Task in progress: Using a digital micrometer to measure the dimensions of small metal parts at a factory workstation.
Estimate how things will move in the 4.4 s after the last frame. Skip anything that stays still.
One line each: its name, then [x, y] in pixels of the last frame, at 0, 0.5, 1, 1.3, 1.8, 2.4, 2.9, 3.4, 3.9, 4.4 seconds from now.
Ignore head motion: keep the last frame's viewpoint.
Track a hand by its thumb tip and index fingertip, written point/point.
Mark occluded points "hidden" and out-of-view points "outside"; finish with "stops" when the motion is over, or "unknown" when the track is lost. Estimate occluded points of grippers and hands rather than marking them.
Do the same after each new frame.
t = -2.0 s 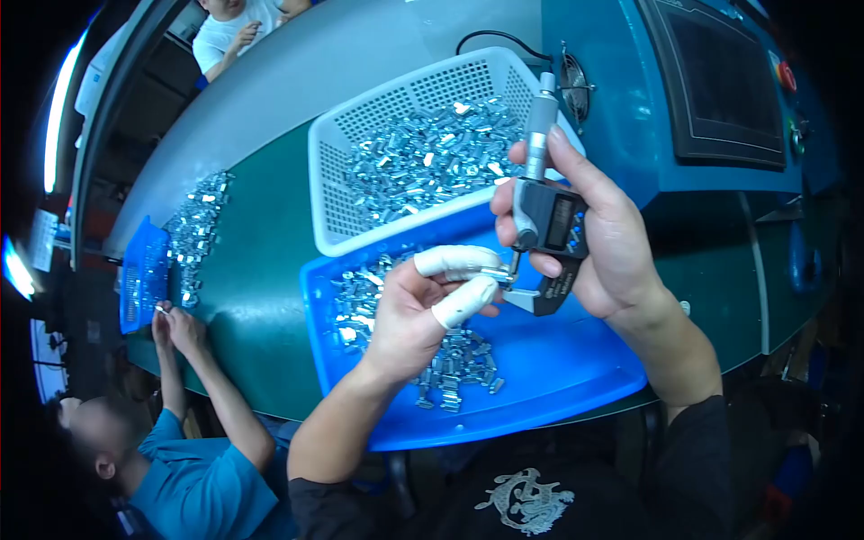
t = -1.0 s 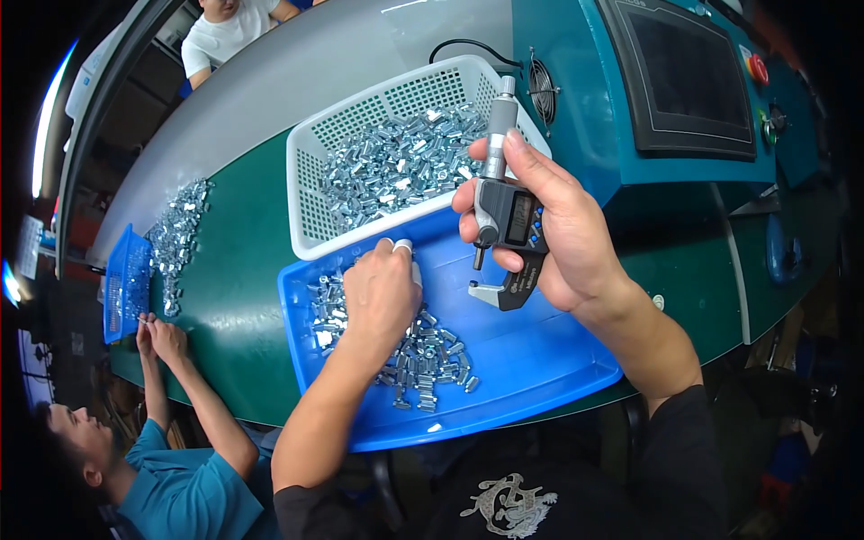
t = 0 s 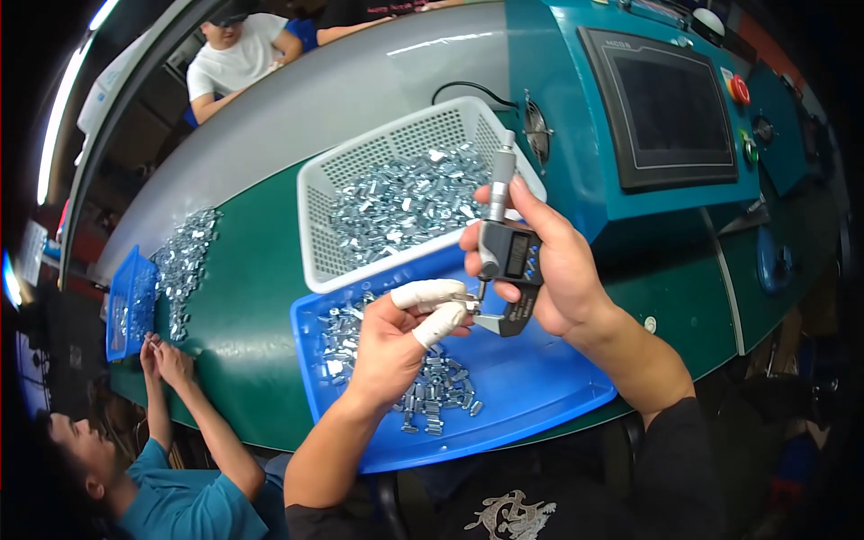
digital micrometer: [505, 251] [504, 255] [504, 256] [503, 256] [504, 252] [500, 252] [535, 233] [529, 244] [532, 249] [512, 256]
left hand: [455, 311]/[460, 288] [452, 315]/[459, 294] [456, 320]/[463, 294] [454, 318]/[461, 293] [443, 304]/[448, 286] [389, 310]/[382, 295] [418, 300]/[418, 297] [433, 306]/[433, 290] [493, 295]/[495, 284] [461, 305]/[465, 291]

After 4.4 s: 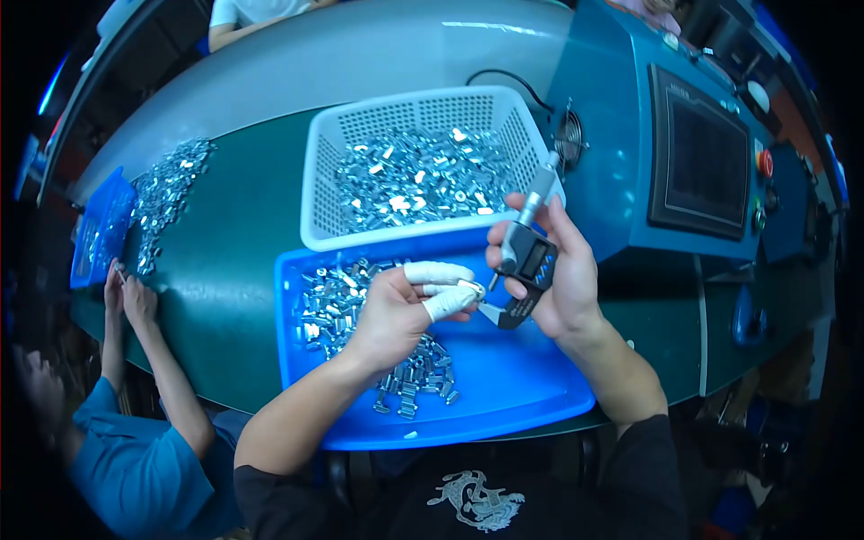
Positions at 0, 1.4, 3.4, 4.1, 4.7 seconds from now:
digital micrometer: [525, 254] [516, 263] [513, 275] [519, 270] hidden
small silver metal part: [473, 288] [463, 303] hidden hidden hidden
left hand: [465, 292]/[470, 278] [458, 314]/[461, 289] [435, 292]/[434, 274] [467, 310]/[470, 294] [466, 315]/[471, 297]
right hand: [563, 196]/[509, 198] [552, 200]/[509, 214] [532, 217]/[494, 229] [557, 213]/[503, 211] unknown

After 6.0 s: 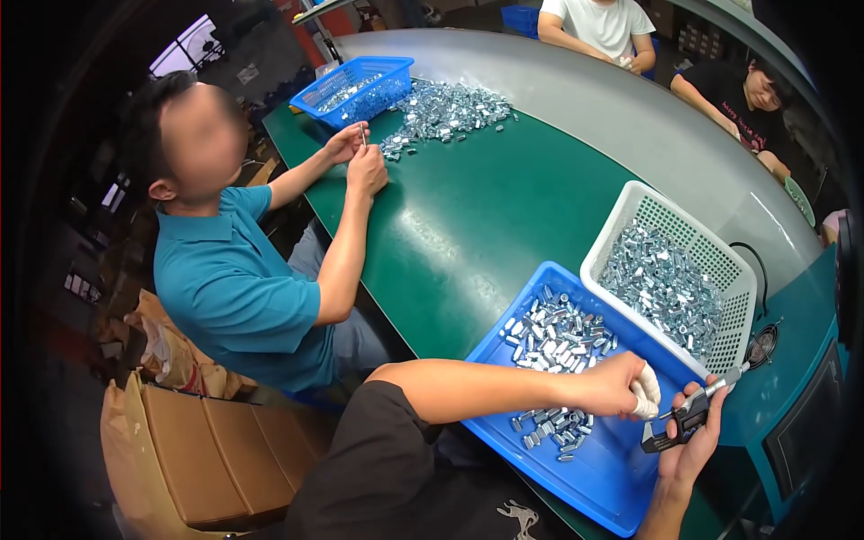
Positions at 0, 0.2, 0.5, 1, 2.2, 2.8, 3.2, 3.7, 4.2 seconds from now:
left hand: [652, 411]/[652, 403] [660, 357]/[661, 342] [615, 392]/[617, 376] [629, 391]/[636, 376] [632, 414]/[644, 401] [627, 411]/[631, 405] [645, 329]/[649, 289] [585, 352]/[595, 349] [616, 374]/[626, 364]
right hand: [727, 389]/[712, 376] [727, 389]/[711, 376] [726, 389]/[711, 374] [721, 384]/[700, 372] [721, 388]/[699, 376] [720, 385]/[692, 374] stops

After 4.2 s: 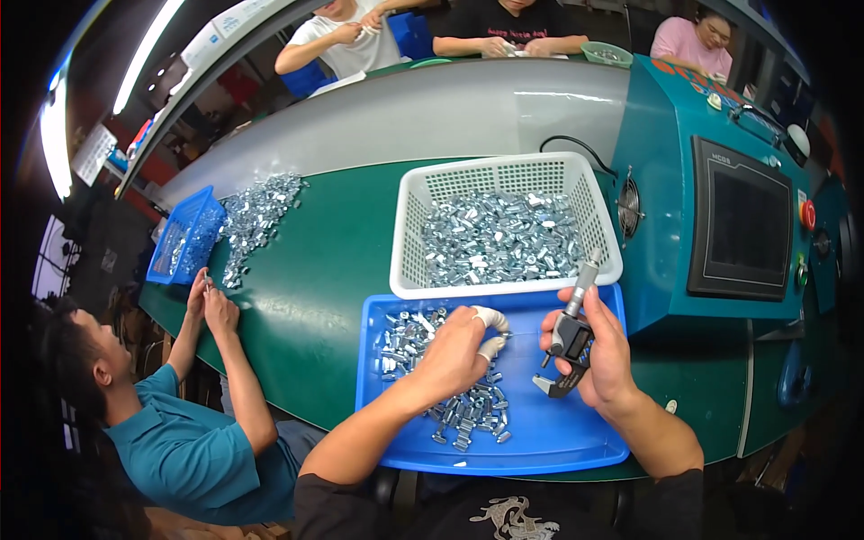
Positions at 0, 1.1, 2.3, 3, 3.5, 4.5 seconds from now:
digital micrometer: [570, 336] [571, 328] [572, 331] [570, 331] [571, 330] [596, 329]
left hand: [497, 340]/[500, 325] [526, 361]/[530, 349] [525, 363]/[531, 347] [524, 364]/[530, 347] [523, 366]/[529, 348] [553, 362]/[557, 348]
right hand: [597, 285]/[564, 295] [605, 278]/[562, 275] [604, 281]/[564, 287] [601, 281]/[563, 286] [602, 281]/[563, 287] [616, 279]/[589, 280]

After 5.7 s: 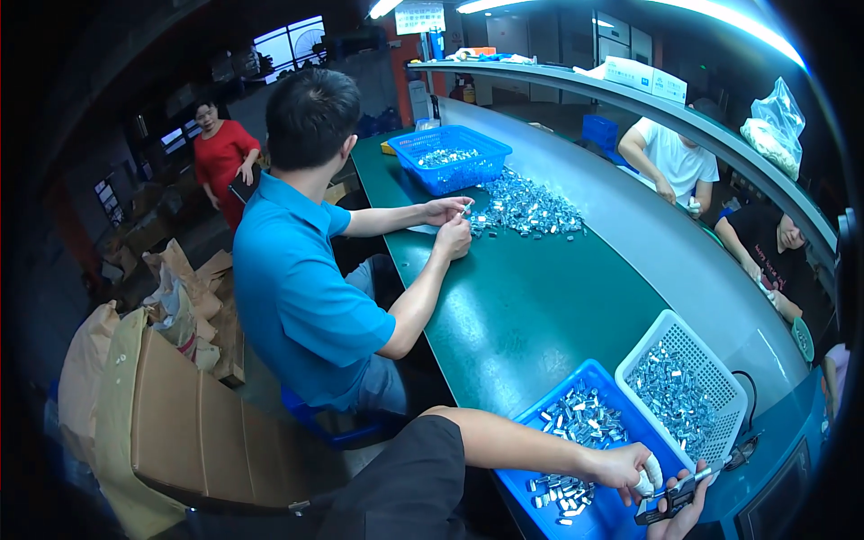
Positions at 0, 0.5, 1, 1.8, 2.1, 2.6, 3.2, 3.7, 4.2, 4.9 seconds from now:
small silver metal part: hidden hidden [634, 493] hidden hidden hidden [637, 493] [634, 494] [634, 491] [647, 447]
left hand: [649, 493]/[656, 492] [646, 489]/[646, 489] [635, 487]/[637, 483] [637, 503]/[641, 502] [646, 495]/[645, 498] [650, 496]/[648, 498] [639, 486]/[640, 485] [633, 486]/[638, 484] [632, 485]/[637, 483] [644, 446]/[652, 436]

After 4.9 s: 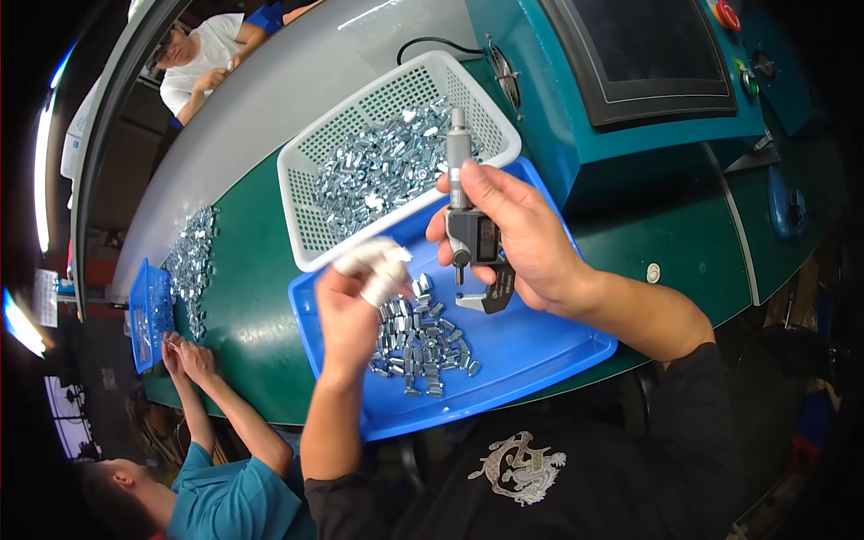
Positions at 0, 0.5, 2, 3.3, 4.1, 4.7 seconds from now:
left hand: [396, 265]/[392, 243] [420, 290]/[408, 282] [448, 292]/[452, 276] [449, 298]/[449, 274] [429, 280]/[420, 263] [443, 293]/[443, 271]
right hand: [473, 162]/[441, 188] [472, 163]/[442, 186] [488, 157]/[453, 182] [492, 152]/[454, 190] [482, 163]/[449, 192] [487, 158]/[450, 187]

